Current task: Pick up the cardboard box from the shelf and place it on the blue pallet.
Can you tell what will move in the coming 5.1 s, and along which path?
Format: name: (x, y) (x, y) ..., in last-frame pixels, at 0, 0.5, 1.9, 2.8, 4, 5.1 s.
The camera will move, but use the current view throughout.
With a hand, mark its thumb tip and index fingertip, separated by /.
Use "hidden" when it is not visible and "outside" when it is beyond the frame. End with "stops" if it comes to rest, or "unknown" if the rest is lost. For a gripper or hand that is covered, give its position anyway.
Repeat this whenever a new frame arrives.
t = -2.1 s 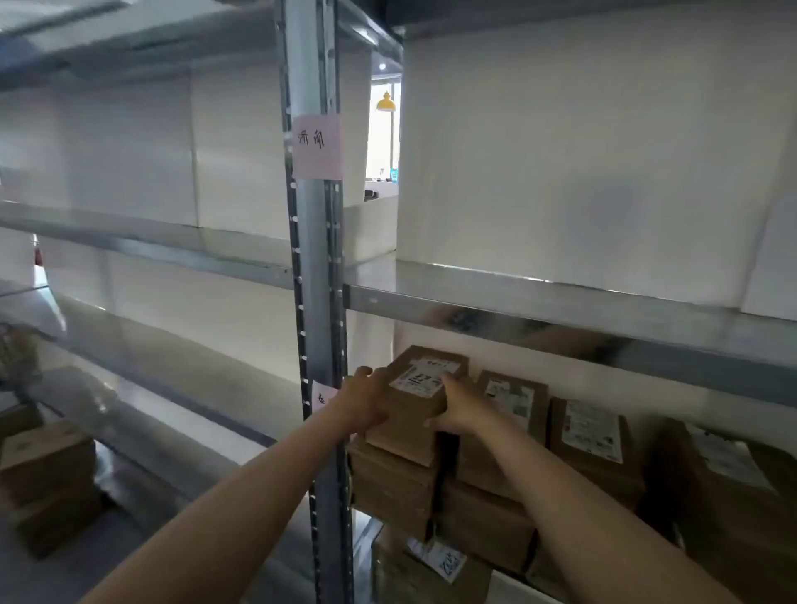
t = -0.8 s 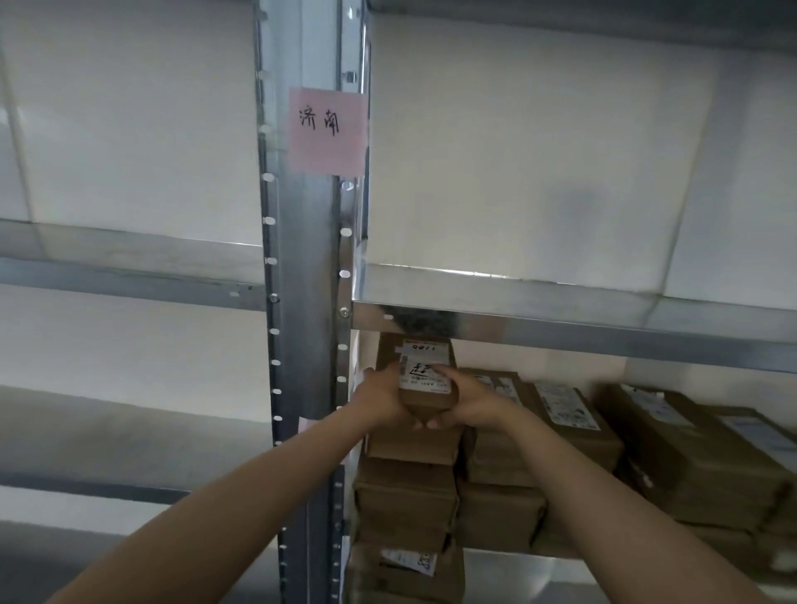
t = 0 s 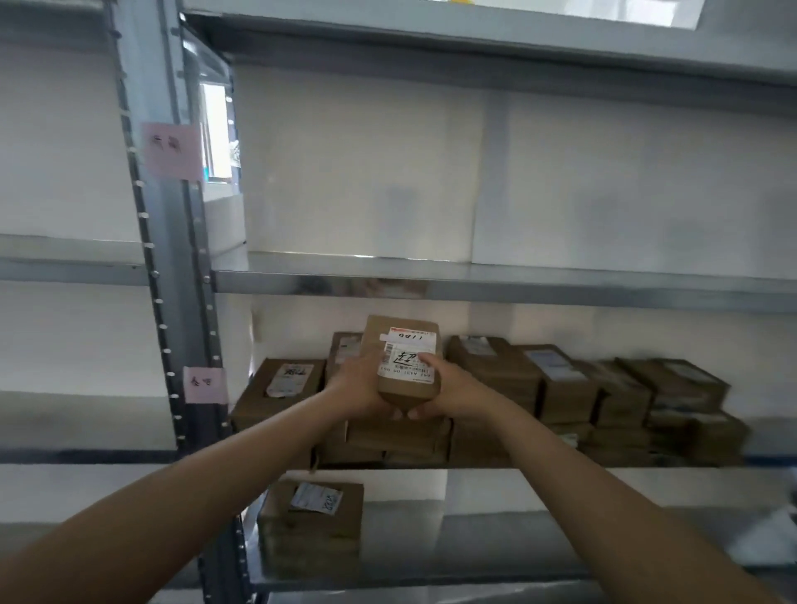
cardboard box with handwritten label and red stripe: (398, 374) (692, 422) outside outside outside outside
left hand: (406, 411)/(398, 354) (688, 467)/(688, 394) outside outside outside (629, 435)/(604, 404)
right hand: (408, 417)/(418, 351) (708, 467)/(719, 398) outside outside outside (670, 432)/(650, 407)

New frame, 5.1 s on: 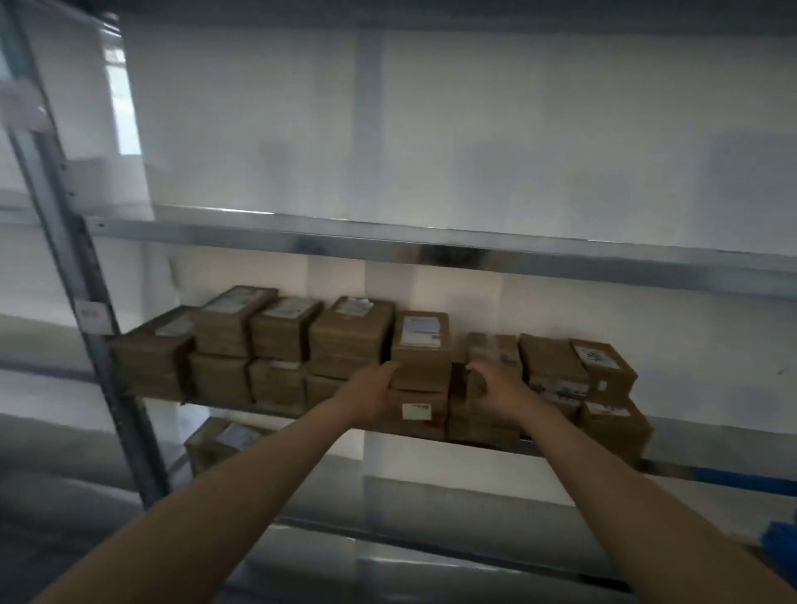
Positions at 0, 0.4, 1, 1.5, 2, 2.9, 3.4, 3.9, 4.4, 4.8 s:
cardboard box with torn QR label: (234, 318) (234, 318) (234, 318) (234, 318) (234, 312) (247, 284) (315, 292) (428, 314) (650, 413) outside
left hand: (406, 398)/(404, 367) (252, 391)/(256, 369) (176, 320)/(178, 296) (207, 305)/(208, 299) (221, 325)/(231, 305) (227, 291)/(239, 265) (293, 295)/(305, 265) (405, 327)/(418, 293) (609, 426)/(633, 381) outside
right hand: (460, 403)/(458, 376) (317, 392)/(319, 356) (223, 317)/(229, 286) (227, 325)/(240, 294) (222, 325)/(237, 301) (236, 295)/(259, 266) (305, 303)/(334, 274) (416, 333)/(449, 301) (637, 445)/(699, 415) outside

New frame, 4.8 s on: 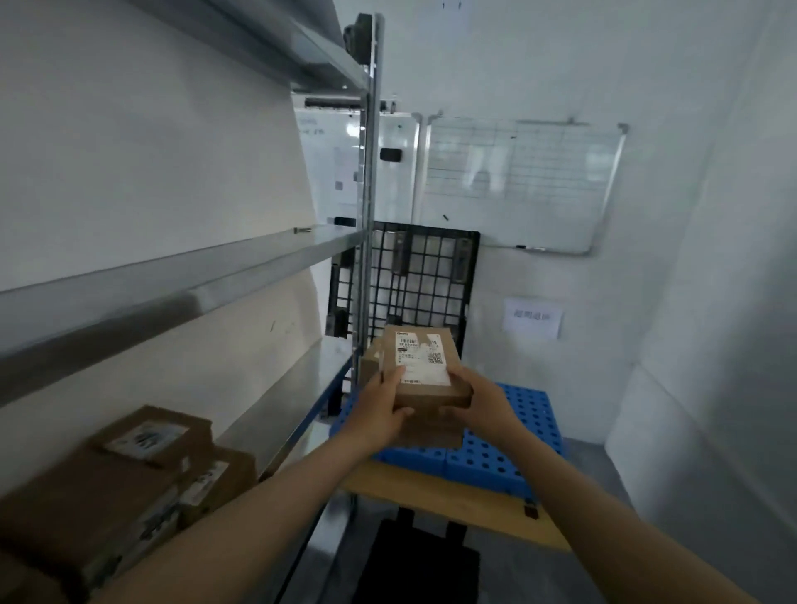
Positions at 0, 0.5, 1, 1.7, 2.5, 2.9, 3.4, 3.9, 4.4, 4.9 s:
cardboard box with torn QR label: (421, 380) (458, 371) (444, 352) (427, 362) stops
left hand: (413, 407)/(404, 362) (448, 386)/(445, 354) (436, 365)/(433, 344) (414, 370)/(415, 354) (412, 368)/(413, 357) (416, 359)/(413, 347) (393, 378)/(376, 368) (278, 501)/(243, 488) unknown
right hand: (439, 412)/(449, 366) (468, 390)/(477, 361) (451, 368)/(456, 349) (431, 375)/(437, 361) (430, 376)/(433, 361) (437, 358)/(434, 344) (407, 371)/(395, 355) (304, 462)/(280, 446) outside unknown

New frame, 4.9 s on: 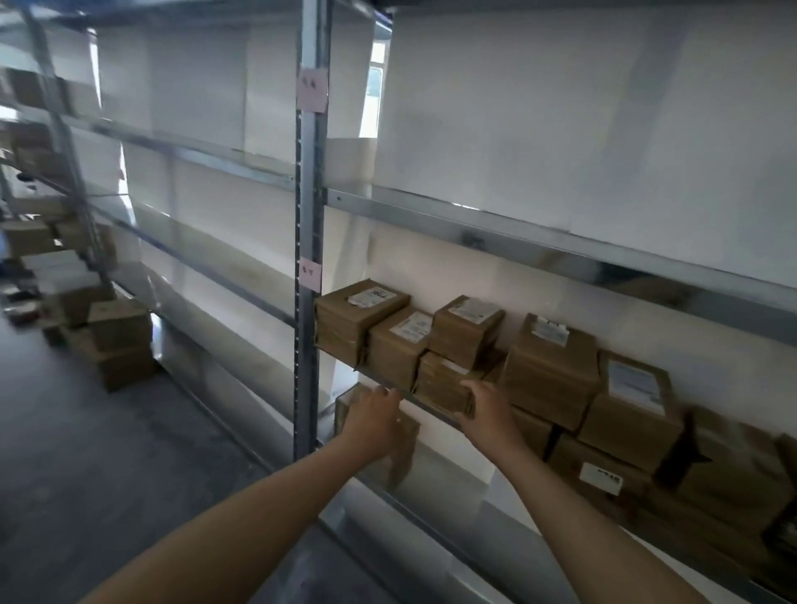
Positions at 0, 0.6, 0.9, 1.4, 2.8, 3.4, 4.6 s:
small cardboard box with barcode label: (466, 329) (466, 329) (466, 329) (471, 321) (478, 306) (596, 380) hidden
left hand: (403, 419)/(399, 396) (407, 325)/(408, 296) (430, 316)/(432, 288) (440, 333)/(456, 312) (450, 315)/(462, 284) (545, 392)/(569, 336) unknown
right hand: (455, 411)/(459, 379) (444, 336)/(464, 304) (454, 327)/(465, 297) (438, 328)/(457, 303) (457, 318)/(485, 299) (565, 397)/(625, 368) unknown

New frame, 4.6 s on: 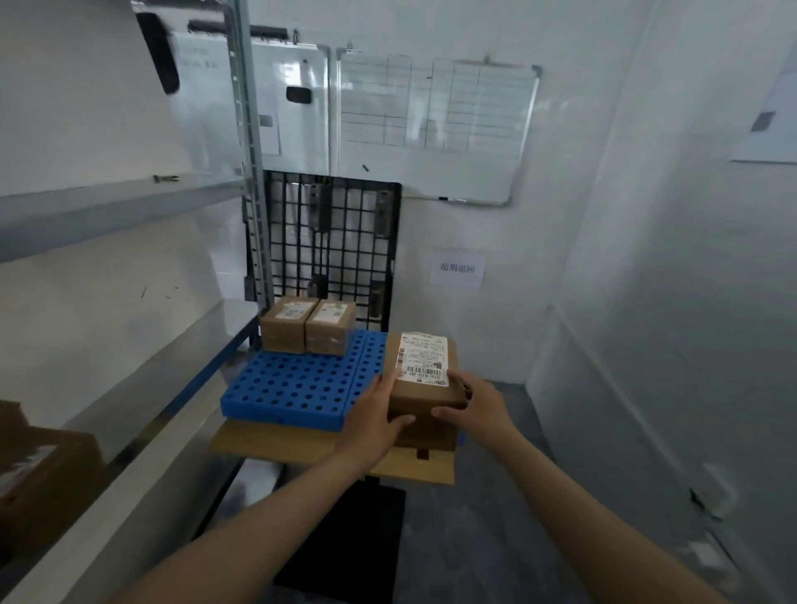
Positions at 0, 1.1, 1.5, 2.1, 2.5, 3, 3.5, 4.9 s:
small cardboard box with barcode label: (423, 384) (375, 324) (372, 329) (369, 324) (365, 330) stops
left hand: (415, 413)/(400, 361) (366, 332)/(363, 312) (357, 335)/(359, 317) (358, 328)/(357, 310) (356, 324)/(352, 309) (299, 359)/(281, 337) (176, 467)/(125, 448) unknown
right hand: (430, 411)/(446, 369) (376, 332)/(386, 314) (375, 338)/(381, 321) (375, 327)/(375, 309) (374, 318)/(370, 301) (320, 347)/(307, 326) (215, 436)/(184, 409) unknown

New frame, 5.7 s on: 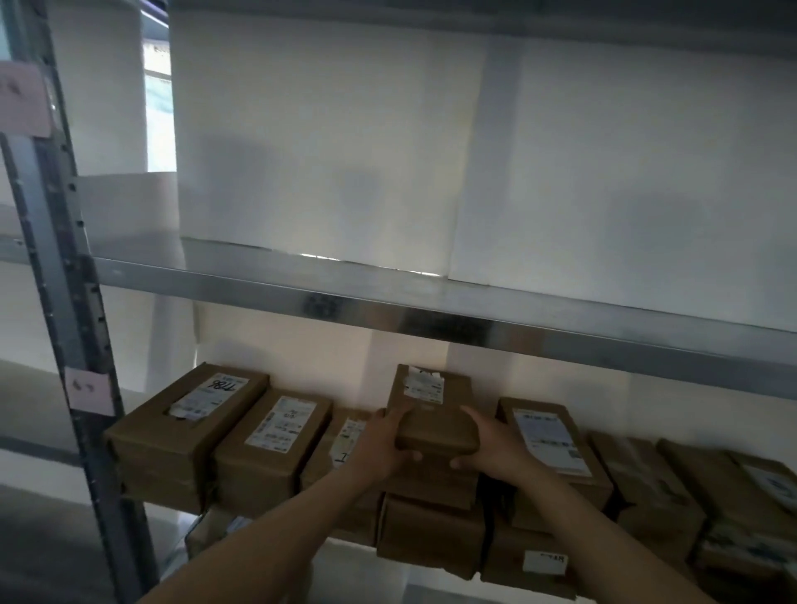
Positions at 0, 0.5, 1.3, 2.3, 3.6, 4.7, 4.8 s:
larger cardboard box with small peeling label: (432, 426) (395, 427) (514, 493) outside hidden hidden hidden
left hand: (422, 453)/(414, 399) (379, 460)/(373, 401) (490, 533)/(483, 438) outside unknown
right hand: (444, 464)/(457, 400) (402, 475)/(430, 411) (533, 571)/(572, 481) unknown

